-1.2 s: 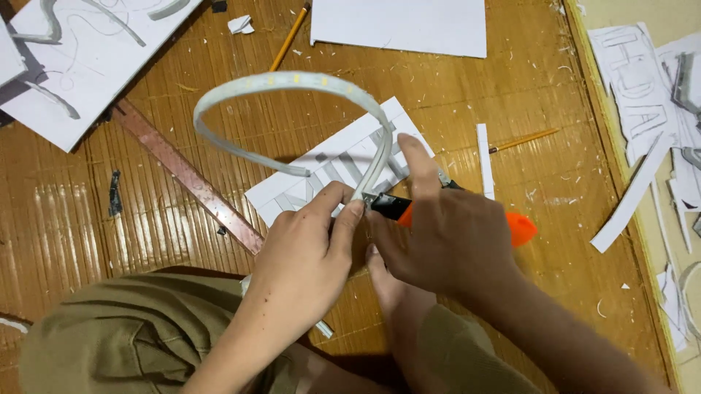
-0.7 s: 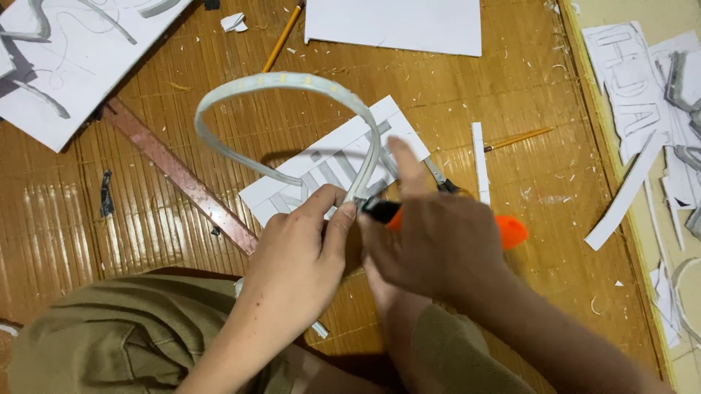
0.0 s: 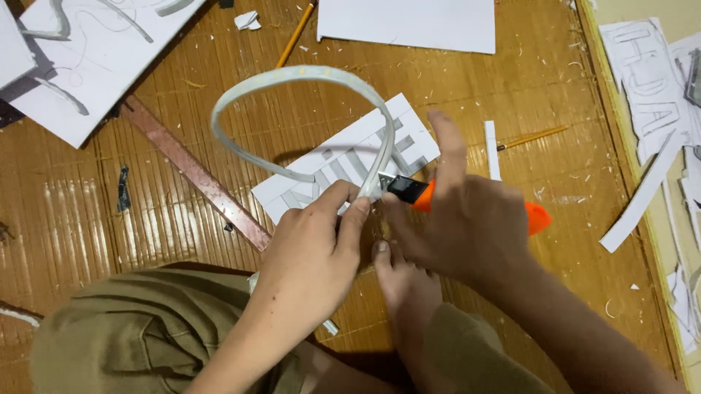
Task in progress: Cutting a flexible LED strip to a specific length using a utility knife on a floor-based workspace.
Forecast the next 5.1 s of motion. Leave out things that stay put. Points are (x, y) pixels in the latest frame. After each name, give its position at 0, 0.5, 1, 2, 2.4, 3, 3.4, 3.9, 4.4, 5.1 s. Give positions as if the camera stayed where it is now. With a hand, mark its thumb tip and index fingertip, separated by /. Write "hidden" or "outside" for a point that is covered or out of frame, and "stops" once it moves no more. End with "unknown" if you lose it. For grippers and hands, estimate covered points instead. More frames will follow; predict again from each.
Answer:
white flexible LED strip: (318, 73) (316, 74) (328, 96) (337, 100) (349, 102) (365, 109) (364, 107) (356, 98) stops
orange and black utility knife: (462, 204) (474, 200) (465, 205) (451, 219) (472, 192) (460, 202) (453, 217) (453, 216) (449, 215) (452, 205)
left hand: (358, 206)/(364, 223) (356, 206)/(368, 222) (353, 233)/(389, 230) (358, 243)/(390, 213) (356, 248)/(392, 231) (337, 241)/(361, 260) (339, 232)/(388, 212) (344, 231)/(394, 202) (336, 234)/(389, 204) (343, 239)/(349, 264)
right hand: (388, 192)/(458, 110) (393, 186)/(460, 100) (389, 202)/(441, 108) (387, 230)/(414, 134) (401, 194)/(430, 104) (391, 211)/(411, 118) (378, 228)/(407, 140) (374, 214)/(423, 162) (372, 229)/(415, 174) (379, 215)/(415, 118)

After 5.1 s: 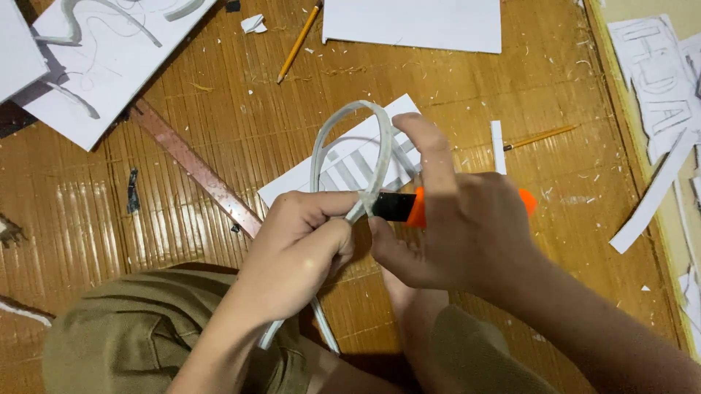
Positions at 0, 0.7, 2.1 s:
white flexible LED strip: (360, 104) (361, 108) (344, 100)
left hand: (344, 238)/(350, 263) (354, 236)/(396, 217) (349, 234)/(395, 199)
right hand: (380, 215)/(415, 121) (373, 237)/(413, 146) (374, 240)/(443, 252)

